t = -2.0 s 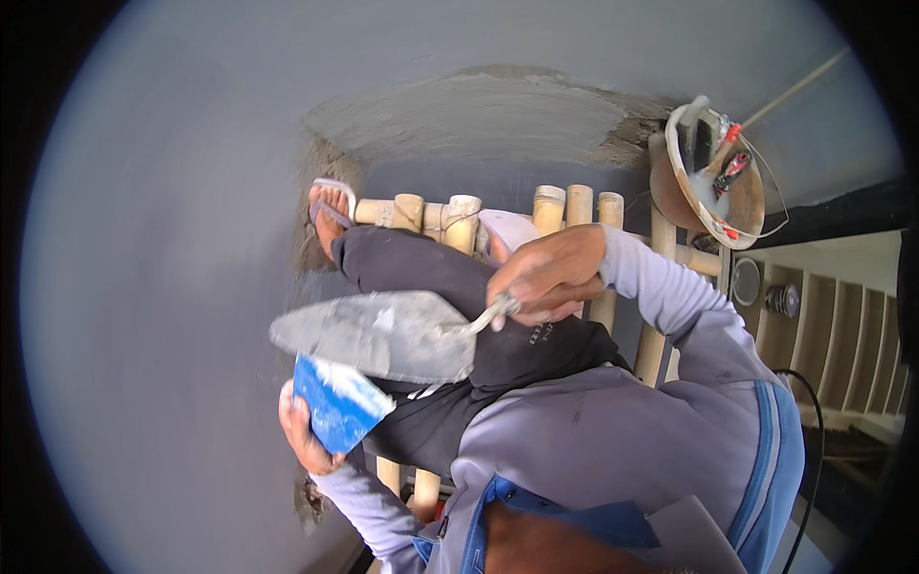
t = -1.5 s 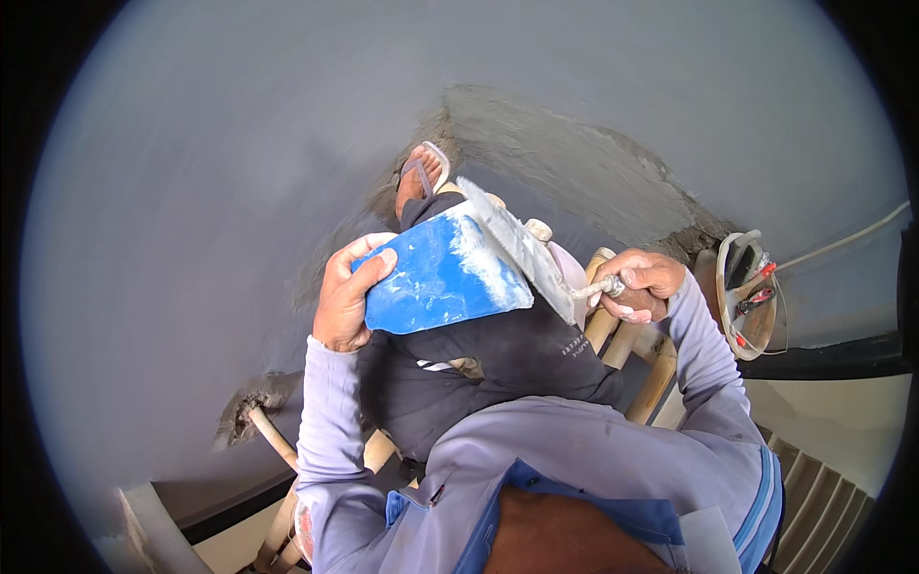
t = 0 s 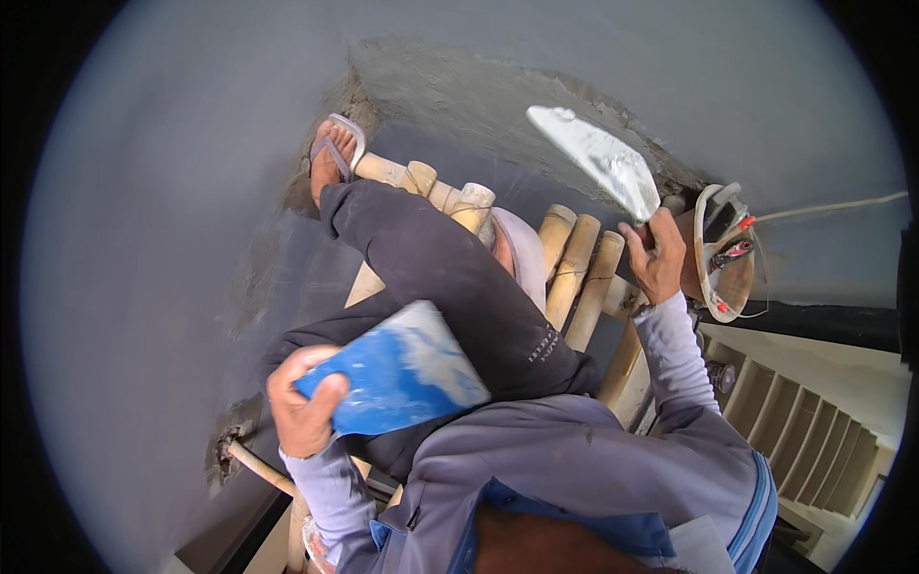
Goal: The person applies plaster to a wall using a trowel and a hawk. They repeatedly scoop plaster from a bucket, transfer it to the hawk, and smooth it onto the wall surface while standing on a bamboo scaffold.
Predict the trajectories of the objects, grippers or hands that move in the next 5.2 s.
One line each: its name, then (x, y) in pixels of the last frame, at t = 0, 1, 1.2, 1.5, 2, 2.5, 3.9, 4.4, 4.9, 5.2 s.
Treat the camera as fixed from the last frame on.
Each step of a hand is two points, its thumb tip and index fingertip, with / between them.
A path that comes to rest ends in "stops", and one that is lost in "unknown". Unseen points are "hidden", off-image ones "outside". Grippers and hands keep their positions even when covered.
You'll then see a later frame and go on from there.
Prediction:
metal trowel with wooden handle: (605, 161) (593, 122) (621, 122) (584, 129) (593, 132) (605, 117) (680, 102) (659, 93) (666, 96) (662, 136)
blue plastic scraper: (393, 375) (282, 445) (279, 443) (273, 442) (265, 447) (255, 447) (252, 443) (254, 439) stops
left hand: (339, 378)/(336, 363) (261, 421)/(268, 412) (262, 420)/(266, 410) (262, 420)/(267, 412) (261, 422)/(265, 419) stops
right hand: (627, 233)/(637, 216) (634, 169)/(642, 161) (647, 186)/(654, 175) (622, 175)/(629, 170) (635, 176)/(640, 166) (645, 169)/(650, 155) (730, 161)/(737, 157) (718, 133)/(727, 130) (724, 137)/(732, 134) (712, 158)/(717, 159)

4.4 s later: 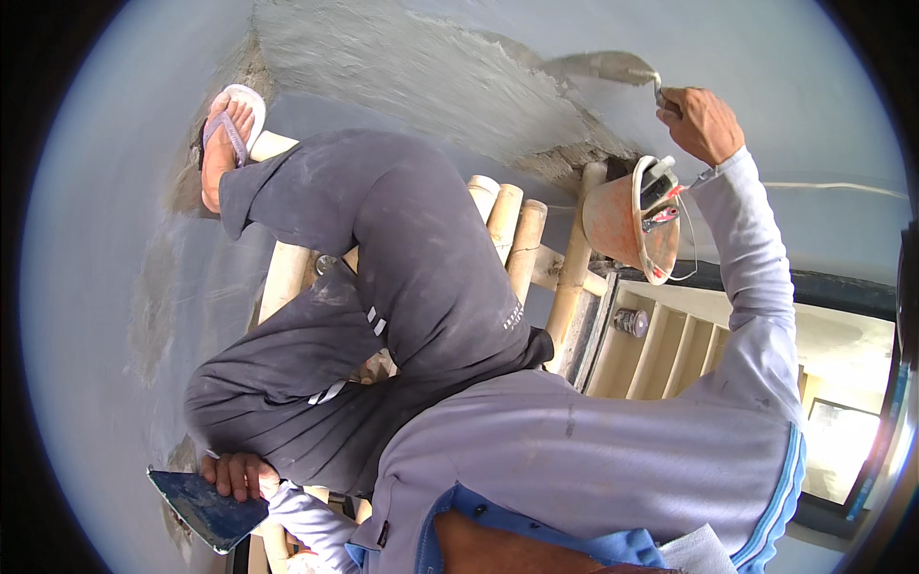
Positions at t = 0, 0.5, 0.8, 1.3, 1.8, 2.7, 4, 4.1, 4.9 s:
metal trowel with wooden handle: (609, 67) (616, 71) (603, 108) (593, 104) (581, 100) (569, 44) (319, 164) (275, 203) (291, 229)
blue plastic scraper: (213, 508) (212, 512) (209, 505) (210, 507) (208, 504) (207, 505) (191, 473) (194, 477) (216, 436)
left hand: (205, 482)/(211, 477) (205, 486)/(209, 481) (204, 484)/(209, 480) (205, 484)/(210, 480) (203, 484)/(210, 477) (207, 489)/(210, 478) (215, 488)/(201, 466) (215, 482)/(198, 456) (212, 471)/(208, 442)
right hand: (668, 113)/(676, 111) (673, 117)/(681, 115) (655, 134)/(659, 135) (643, 125)/(650, 123) (629, 130)/(637, 129) (628, 106)/(638, 104) (450, 305)/(449, 282) (433, 315)/(432, 298) (405, 348)/(359, 331)

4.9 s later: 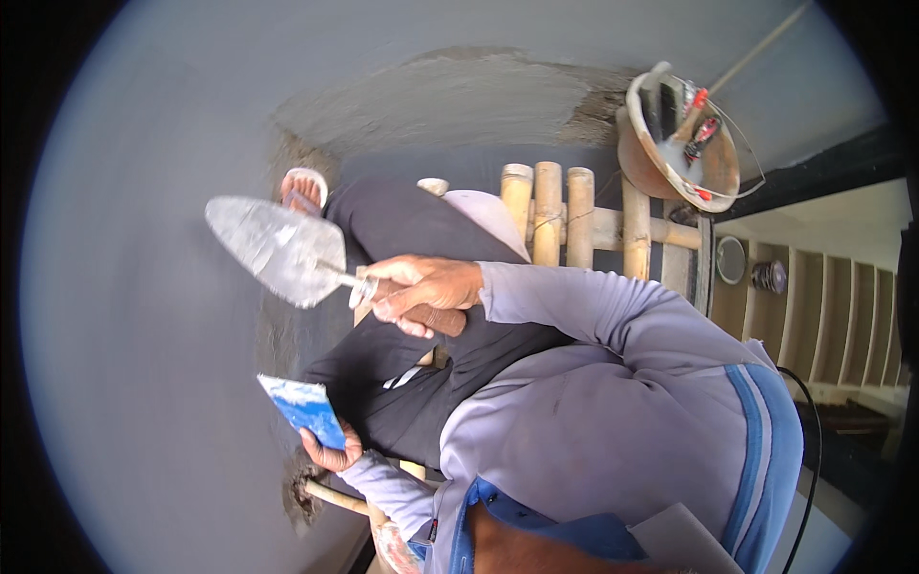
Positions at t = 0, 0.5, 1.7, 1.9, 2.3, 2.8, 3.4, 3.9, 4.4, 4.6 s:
metal trowel with wooden handle: (290, 255) (285, 298) (308, 317) (309, 290) (317, 183) (286, 284) (278, 292) (281, 302) (260, 286) (246, 162)
blue plastic scraper: (306, 409) (314, 433) (354, 424) (360, 417) (354, 413) (368, 420) (372, 422) (362, 422) (315, 465) (324, 393)
left hand: (299, 434)/(299, 413) (310, 439)/(322, 443) (338, 440)/(332, 410) (341, 438)/(334, 409) (339, 435)/(330, 408) (348, 441)/(342, 416) (351, 441)/(349, 424) (340, 437)/(343, 419) (329, 472)/(320, 470) (337, 404)/(326, 394)
right hand: (380, 315)/(363, 311) (372, 336)/(369, 337) (385, 324)/(389, 334) (392, 314)/(391, 315) (397, 254)/(384, 252) (319, 251)/(310, 239) (293, 261)/(287, 252) (292, 273)/(288, 265) (286, 262)/(282, 248) (307, 197)/(309, 196)

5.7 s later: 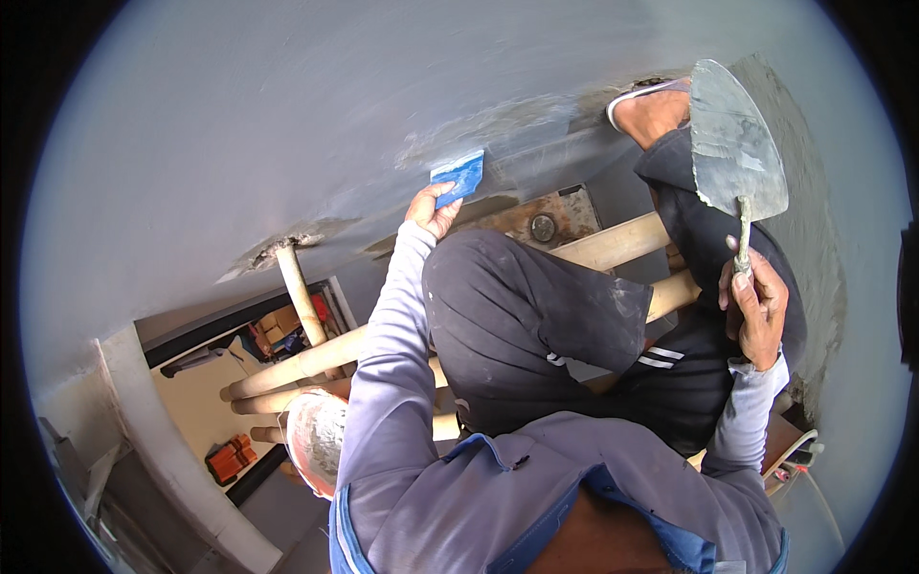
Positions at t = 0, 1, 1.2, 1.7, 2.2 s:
metal trowel with wooden handle: (737, 154) (730, 154) (719, 159) (693, 167) (692, 163)
blue plastic scraper: (457, 178) (397, 159) (377, 217) (441, 187) (398, 171)
left hand: (449, 184)/(450, 181) (366, 170)/(385, 160) (355, 235)/(369, 217) (431, 194)/(431, 188) (379, 184)/(380, 176)

